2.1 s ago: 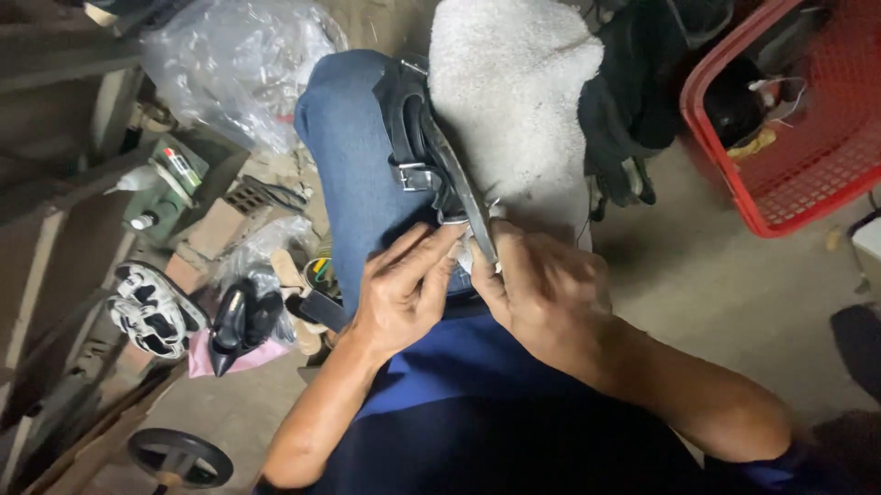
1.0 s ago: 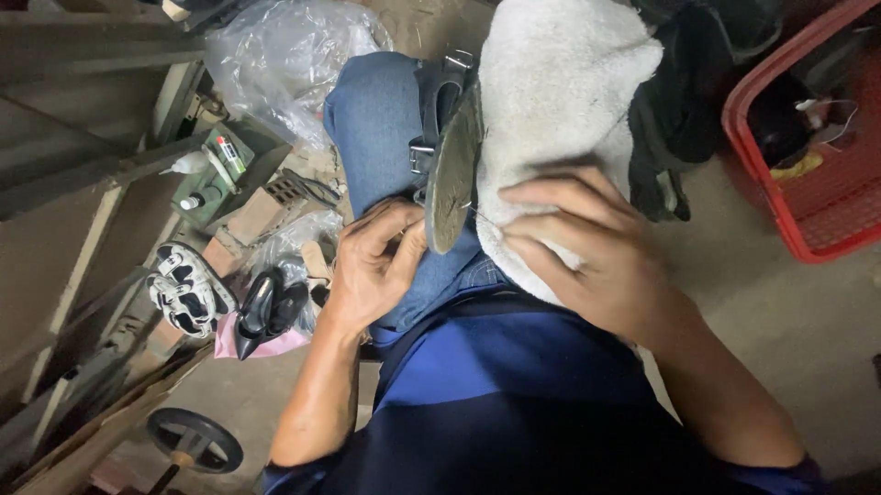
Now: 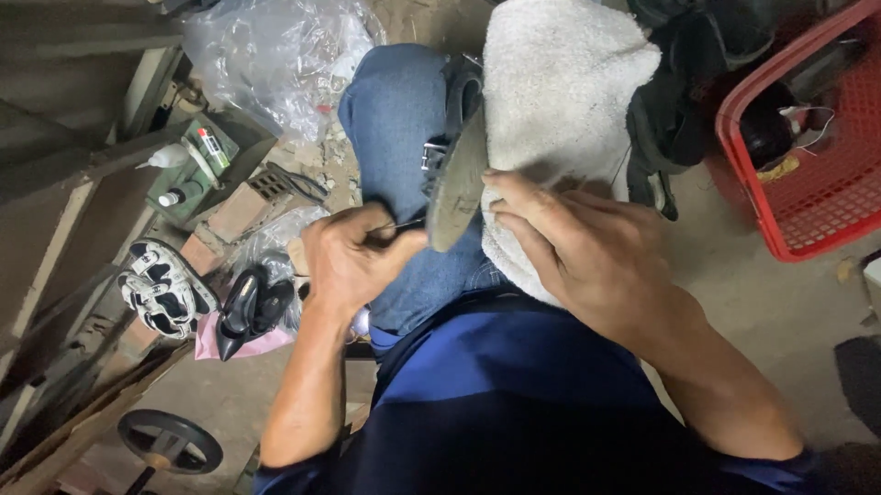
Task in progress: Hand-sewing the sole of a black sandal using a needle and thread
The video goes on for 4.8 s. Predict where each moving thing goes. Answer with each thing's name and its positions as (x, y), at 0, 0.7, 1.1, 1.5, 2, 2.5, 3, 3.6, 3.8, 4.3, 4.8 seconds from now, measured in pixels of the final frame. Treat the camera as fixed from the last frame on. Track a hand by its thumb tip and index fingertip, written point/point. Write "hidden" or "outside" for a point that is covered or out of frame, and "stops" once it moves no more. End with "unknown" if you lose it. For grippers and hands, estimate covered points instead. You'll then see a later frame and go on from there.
black buckled sandal: (456, 158) (484, 156) (487, 154) (540, 143) (556, 144) (563, 149) (563, 148) (556, 145) (558, 144) (554, 150) (553, 154)
sewing awl needle: (402, 227) (426, 228) (420, 229) (430, 218) (526, 224) (515, 226) (468, 214) (536, 223) (542, 214) (518, 208) (518, 208)
thin dark thread: (530, 172) (474, 212) (464, 210) (541, 175) (666, 117) (660, 121) (668, 111) (661, 114) (661, 113) (560, 218) (568, 209)
left hand: (426, 240)/(386, 248) (405, 226)/(399, 261) (392, 225)/(426, 260) (468, 220)/(432, 245) (562, 191)/(565, 168) (549, 225)/(563, 231) (514, 200)/(509, 214) (571, 179)/(574, 157) (581, 171)/(568, 174) (566, 206)/(565, 210) (561, 206)/(557, 211)
right hand: (501, 216)/(495, 176) (591, 325)/(568, 328) (505, 220)/(503, 151) (560, 228)/(635, 91) (569, 229)/(634, 99) (575, 235)/(632, 107) (584, 229)/(651, 97) (582, 227)/(636, 97) (592, 226)/(633, 97) (594, 230)/(644, 112) (714, 187)/(734, 154)

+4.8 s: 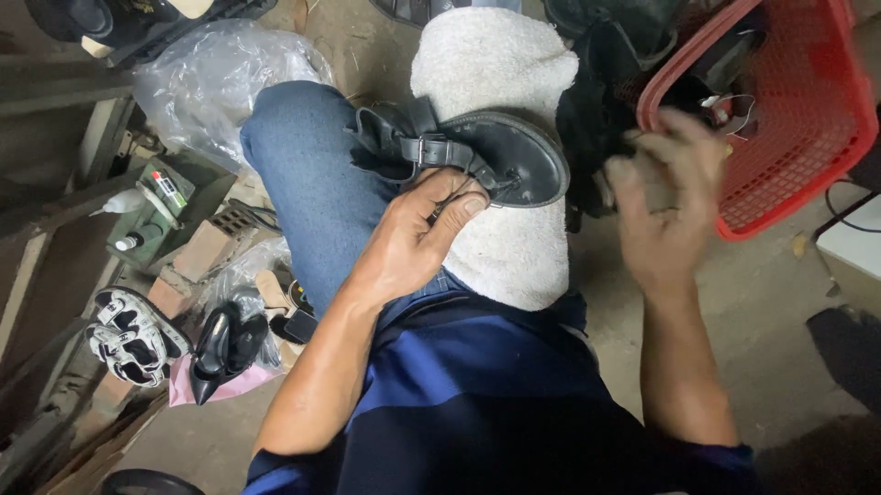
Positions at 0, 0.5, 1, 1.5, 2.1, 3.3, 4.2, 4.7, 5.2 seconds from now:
sewing awl needle: (440, 208) (440, 211) (431, 203) (431, 236) (461, 237) hidden (455, 207) (461, 196) (452, 177)
thin dark thread: (487, 203) (499, 206) (490, 214) (513, 217) (523, 216) (511, 227) (500, 204) (519, 218) (513, 209)
left hand: (477, 201)/(480, 208) (482, 218)/(478, 222) (473, 214)/(475, 221) (477, 213)/(483, 195) (488, 222)/(476, 215) (500, 230)/(499, 242) (489, 214)/(485, 213) (494, 213)/(484, 231) (514, 201)/(495, 222)
right hand: (615, 170)/(628, 137) (520, 211)/(523, 199) (512, 204)/(508, 214) (520, 223)/(522, 234) (534, 236)/(531, 235) (511, 235)/(512, 233) (524, 205)/(514, 201) (525, 222)/(522, 234) (518, 239)/(528, 221)

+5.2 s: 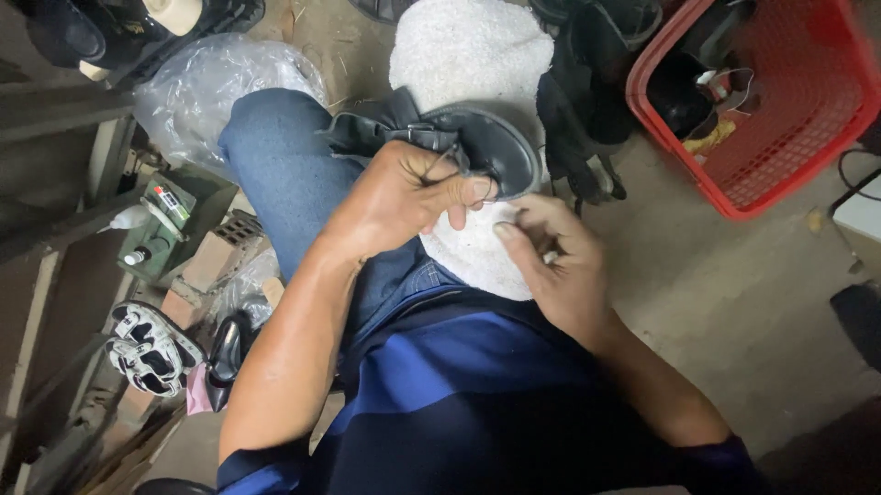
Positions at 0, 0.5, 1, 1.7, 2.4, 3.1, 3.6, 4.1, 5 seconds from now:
black buckled sandal: (447, 143) (441, 139) (442, 147) (434, 149) (435, 148) (440, 155) (443, 156) (433, 155) (441, 156)
sewing awl needle: (429, 168) (423, 159) (429, 190) (440, 253) (453, 210) (445, 221) (425, 232) (430, 244) (425, 246)
thin dark thread: (493, 197) (484, 194) (478, 218) (475, 206) (507, 215) (489, 216) (465, 214) (475, 218) (472, 210)
left hand: (493, 188)/(476, 211) (488, 185)/(463, 211) (489, 213)/(486, 212) (474, 222)/(473, 220) (484, 204)/(466, 221) (483, 222)/(476, 232) (458, 232)/(460, 229) (471, 236)/(474, 236) (452, 230)/(457, 233)
right hand: (501, 227)/(510, 207) (483, 212)/(483, 223) (475, 241)/(480, 226) (507, 204)/(477, 193) (537, 207)/(528, 199) (531, 231)/(522, 221) (553, 189)/(537, 187) (589, 168)/(578, 188) (514, 216)/(516, 180)

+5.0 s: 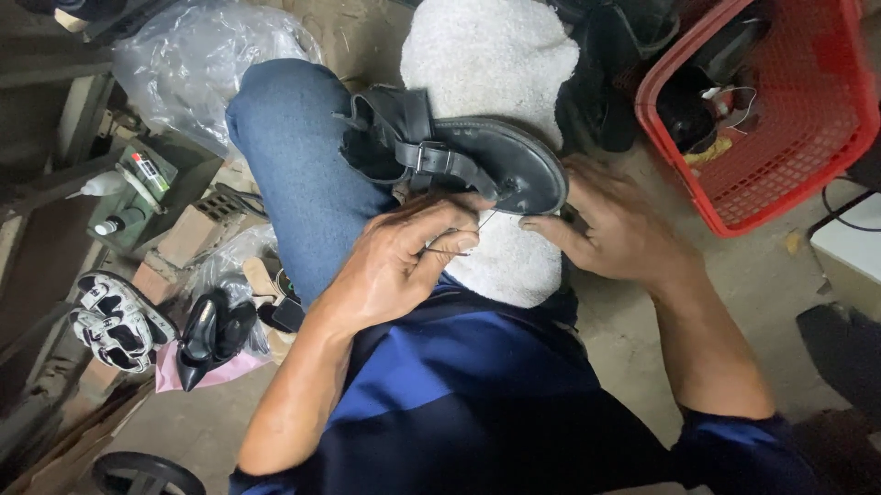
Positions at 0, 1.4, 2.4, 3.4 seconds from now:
black buckled sandal: (457, 157) (397, 184) (385, 184) (471, 143)
sewing awl needle: (435, 250) (377, 249) (392, 223) (452, 209)
thin dark thread: (487, 217) (438, 253) hidden (497, 198)
left hand: (465, 237)/(470, 239) (423, 235)/(430, 222) (405, 222)/(424, 205) (482, 177)/(492, 175)
right hand: (526, 224)/(531, 187) (460, 254)/(483, 268) (629, 272)/(622, 305) (527, 196)/(528, 180)

